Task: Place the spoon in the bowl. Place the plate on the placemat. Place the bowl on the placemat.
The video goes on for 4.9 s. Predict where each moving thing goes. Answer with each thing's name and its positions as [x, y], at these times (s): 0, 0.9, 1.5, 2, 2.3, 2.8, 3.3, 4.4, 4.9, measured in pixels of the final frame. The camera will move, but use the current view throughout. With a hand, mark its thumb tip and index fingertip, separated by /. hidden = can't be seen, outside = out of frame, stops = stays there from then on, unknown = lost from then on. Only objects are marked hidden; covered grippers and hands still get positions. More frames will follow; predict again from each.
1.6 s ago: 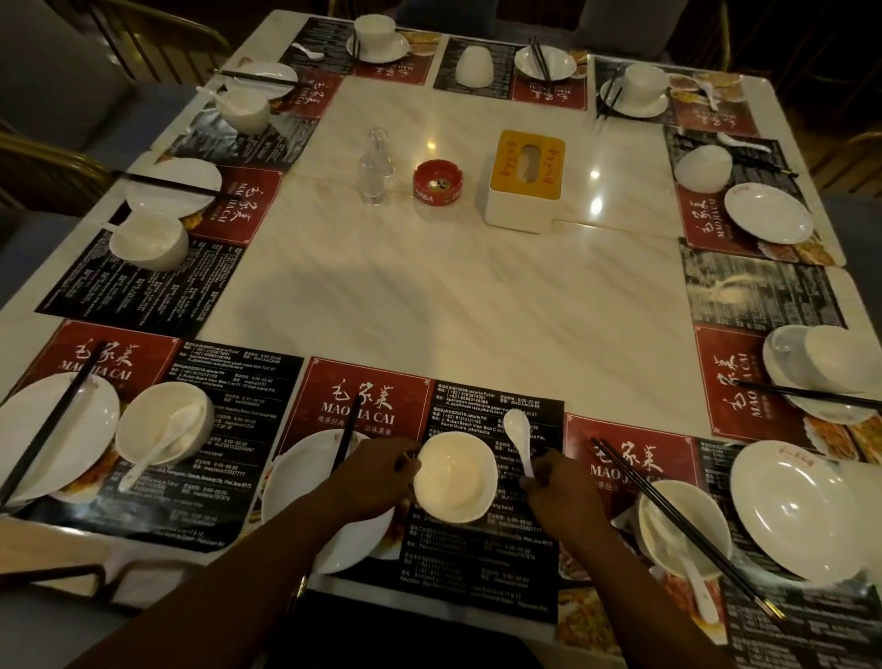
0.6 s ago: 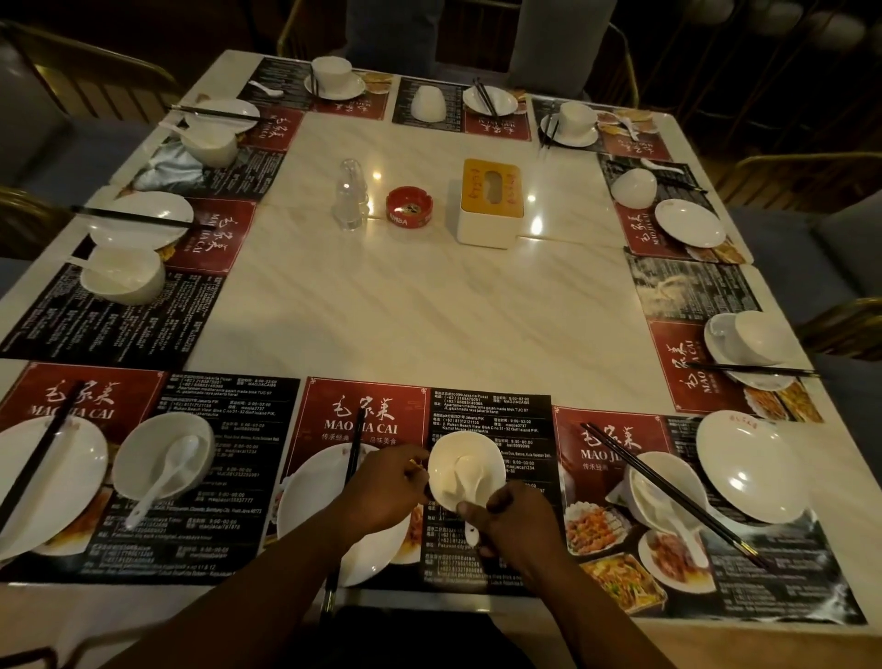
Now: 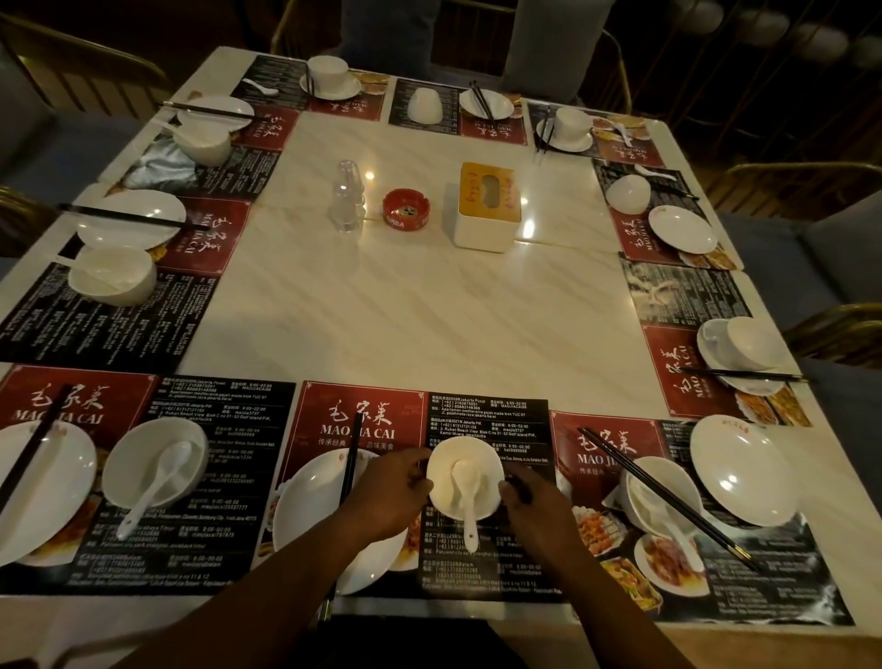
pair of black chopsticks: [670, 498] [670, 498] [670, 498] [699, 492] [737, 476] [778, 518] [845, 512] stops
small white bowl: [660, 497] [660, 497] [660, 497] [661, 496] [652, 497] [646, 495] [637, 493] [590, 416] [611, 402]
white ceramic spoon: [674, 528] [674, 528] [674, 528] [674, 528] [674, 528] [674, 528] [678, 514] [647, 403] [656, 401]
left hand: [429, 481]/[440, 450] [471, 426]/[479, 411] [605, 484]/[609, 485] [644, 498]/[647, 479] [642, 503]/[640, 479] [641, 500]/[632, 477] [633, 501]/[629, 472] [582, 412]/[575, 391] [666, 412]/[668, 395]
right hand: [502, 482]/[500, 465] [584, 470]/[577, 466] [718, 485]/[715, 486] [699, 528]/[706, 510] [725, 535]/[736, 518] [748, 560]/[730, 531] [691, 536]/[687, 558] [668, 432]/[665, 429] [689, 418]/[686, 415]

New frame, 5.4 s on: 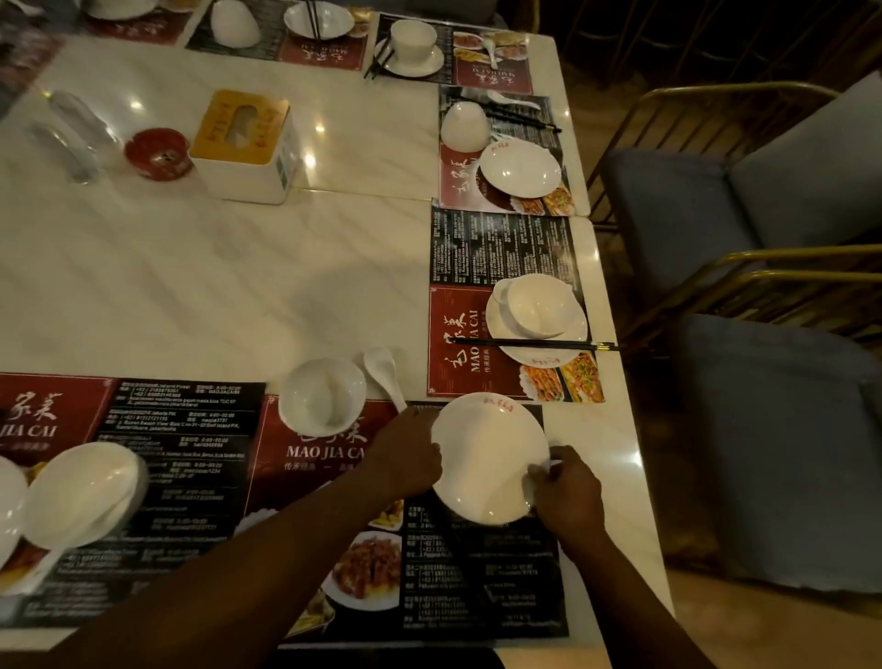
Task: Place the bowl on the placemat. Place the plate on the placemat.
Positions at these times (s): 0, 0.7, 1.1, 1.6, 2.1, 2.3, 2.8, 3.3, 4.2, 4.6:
pair of black chopsticks: [458, 555] [458, 555] [458, 555] [458, 555] [458, 555] [458, 555] [458, 555] [458, 555] [442, 524] [424, 518]
small white bowl: [322, 396] [322, 396] [322, 396] [322, 396] [322, 396] [322, 396] [323, 397] [415, 424] [477, 451] [477, 451]
white plate with red logo: [489, 458] [345, 535] [331, 545] [321, 552] stops
left hand: [441, 444]/[446, 413] [288, 514]/[287, 494] [276, 525]/[285, 494] [270, 520]/[289, 485] [272, 518]/[292, 481] [271, 518]/[283, 479] [276, 431]/[282, 401] [376, 429]/[384, 410] [387, 484]/[403, 469] [334, 505]/[347, 490]
right hand: [531, 469]/[540, 456] [402, 513]/[388, 497] [393, 533]/[392, 509] [388, 525]/[394, 531] [390, 524]/[394, 529] [393, 525]/[395, 531] [349, 398]/[368, 387] [450, 428]/[448, 409] [455, 547]/[462, 529] [442, 552]/[449, 533]

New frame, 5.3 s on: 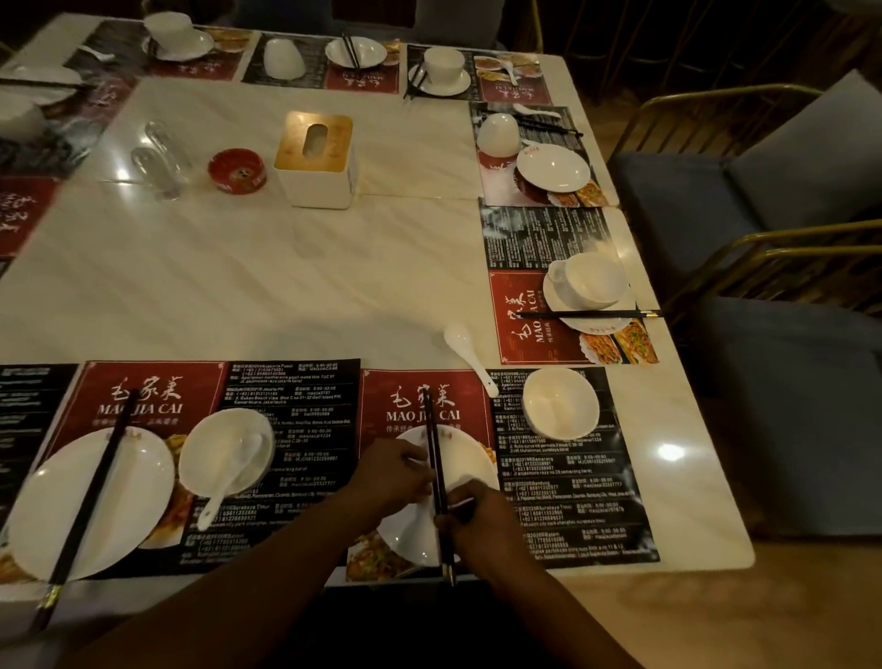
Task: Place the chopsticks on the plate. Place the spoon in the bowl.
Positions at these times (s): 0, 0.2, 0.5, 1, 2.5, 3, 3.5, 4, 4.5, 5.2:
small white bowl: [560, 403] [560, 403] [560, 403] [560, 403] [560, 403] [560, 403] [555, 407] [549, 453] [555, 453] [556, 452]
white ceramic spoon: [469, 356] [469, 356] [469, 356] [469, 356] [563, 422] [560, 421] [557, 423] [557, 423] [559, 470] [561, 474]
left hand: [430, 479]/[425, 460] [431, 490]/[427, 469] [431, 490]/[426, 473] [432, 490]/[428, 474] [490, 401]/[505, 388] [512, 407]/[509, 390] [526, 407]/[527, 387] [522, 473]/[527, 437] [521, 450]/[527, 422] [520, 443]/[529, 418]
right hand: [444, 523]/[448, 506] [437, 521]/[447, 510] [444, 516]/[445, 514] [443, 520]/[445, 519] [574, 445]/[582, 434] [571, 432]/[588, 433] [585, 402]/[573, 386] [582, 445]/[568, 425] [574, 495]/[583, 460] [588, 473]/[602, 426]

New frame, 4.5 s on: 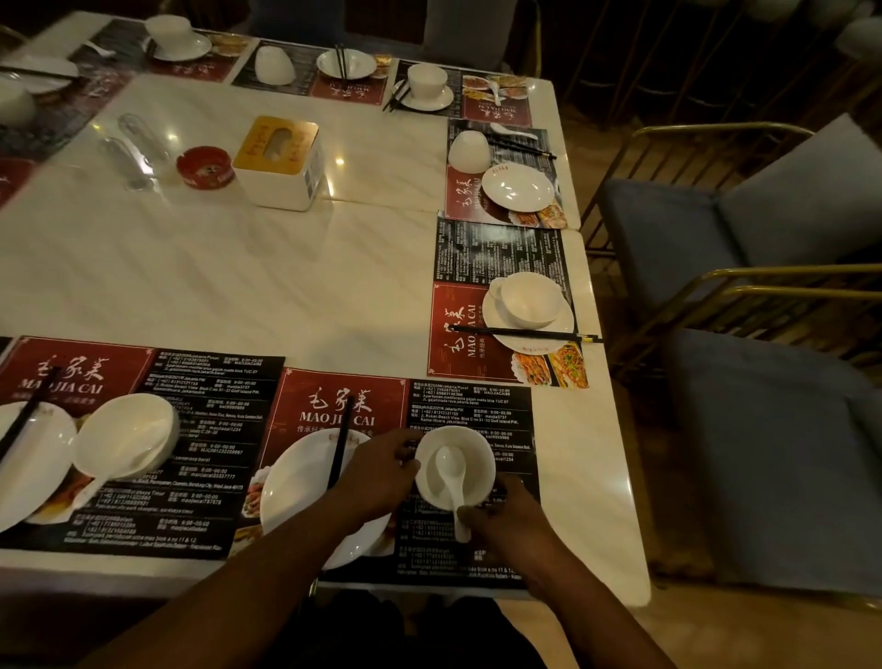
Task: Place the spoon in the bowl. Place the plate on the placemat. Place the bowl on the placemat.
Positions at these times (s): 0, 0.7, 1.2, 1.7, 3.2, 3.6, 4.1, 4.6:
pair of black chopsticks: [525, 332] [525, 332] [525, 332] [525, 332] [521, 338] [508, 376] [524, 372] [513, 371]
left hand: [418, 461]/[429, 434] [420, 454]/[431, 430] [426, 449]/[437, 435] [425, 429]/[430, 409] [535, 383]/[530, 376] [517, 375]/[518, 375] [524, 362]/[522, 350] [528, 314]/[509, 315]
right hand: [460, 511]/[481, 478] [475, 490]/[501, 444] [484, 487]/[486, 441] [496, 475]/[484, 439] [584, 346]/[584, 339] [588, 390]/[580, 378] [584, 300]/[571, 298] [548, 295]/[546, 288]

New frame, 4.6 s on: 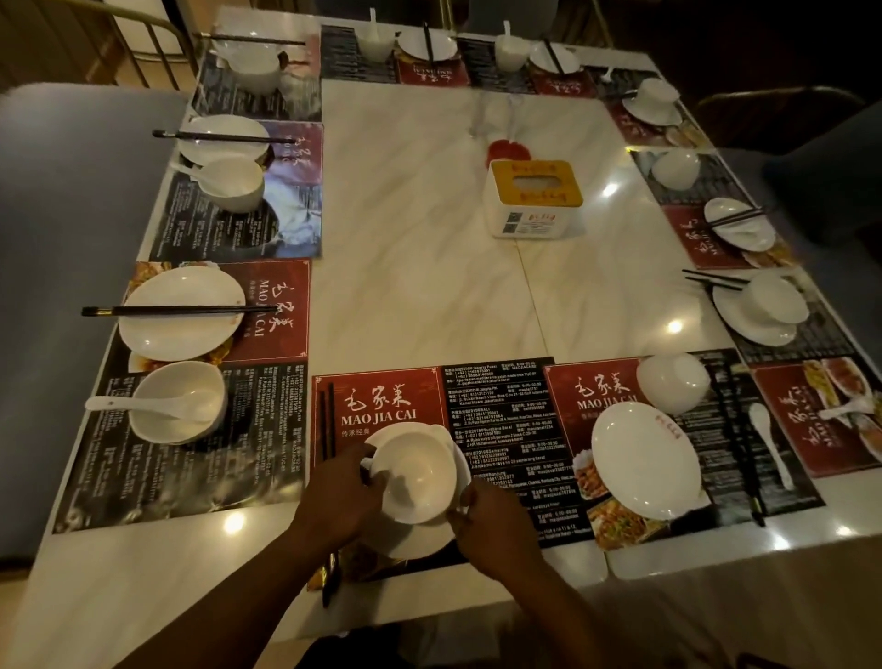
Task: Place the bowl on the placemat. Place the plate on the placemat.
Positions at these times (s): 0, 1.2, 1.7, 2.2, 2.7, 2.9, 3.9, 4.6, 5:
pair of black chopsticks: [328, 469] [328, 469] [328, 469] [328, 469] [328, 469] [328, 469] [328, 469] [328, 469] [327, 491]
small white bowl: [415, 476] [511, 389] stops
white ceramic spoon: [455, 462] [565, 442] stops
white plate with red logo: [408, 502] [408, 502] [409, 490] [406, 500] [395, 497] [396, 497] [393, 490] stops
left hand: [390, 471]/[386, 446] [486, 390]/[484, 374] [341, 458]/[339, 465] [357, 525]/[351, 548] [336, 487]/[343, 460] [343, 484]/[344, 451] [339, 471]/[341, 464] [326, 466]/[331, 463] [345, 549]/[320, 529]
right hand: [446, 509]/[457, 506] [554, 474]/[560, 475] [459, 458]/[457, 440] [461, 471]/[454, 466] [441, 527]/[447, 534] [450, 499]/[454, 506] [449, 478]/[445, 466] [447, 477]/[445, 466] [463, 502]/[460, 502]

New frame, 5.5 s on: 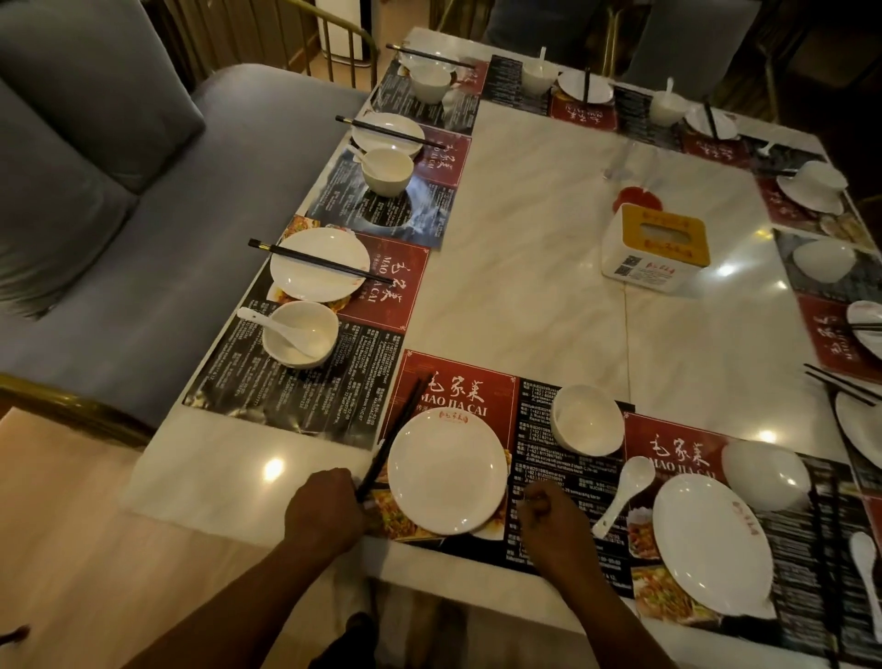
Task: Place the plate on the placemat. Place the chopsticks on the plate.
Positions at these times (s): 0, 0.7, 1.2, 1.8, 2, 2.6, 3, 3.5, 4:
pair of black chopsticks: [383, 452] [450, 483] [442, 473] [447, 463] [442, 462] [447, 462] [447, 468] stops
left hand: [376, 502]/[355, 496] [441, 540]/[441, 528] [425, 519]/[417, 501] [439, 506]/[426, 497] [407, 461]/[403, 452] [401, 449]/[406, 435] stops
right hand: [519, 505]/[520, 495] [460, 482]/[456, 477] [458, 486]/[457, 480] [454, 467]/[465, 462] [428, 458]/[467, 449] [435, 470]/[454, 463] [436, 478]/[455, 469] stops

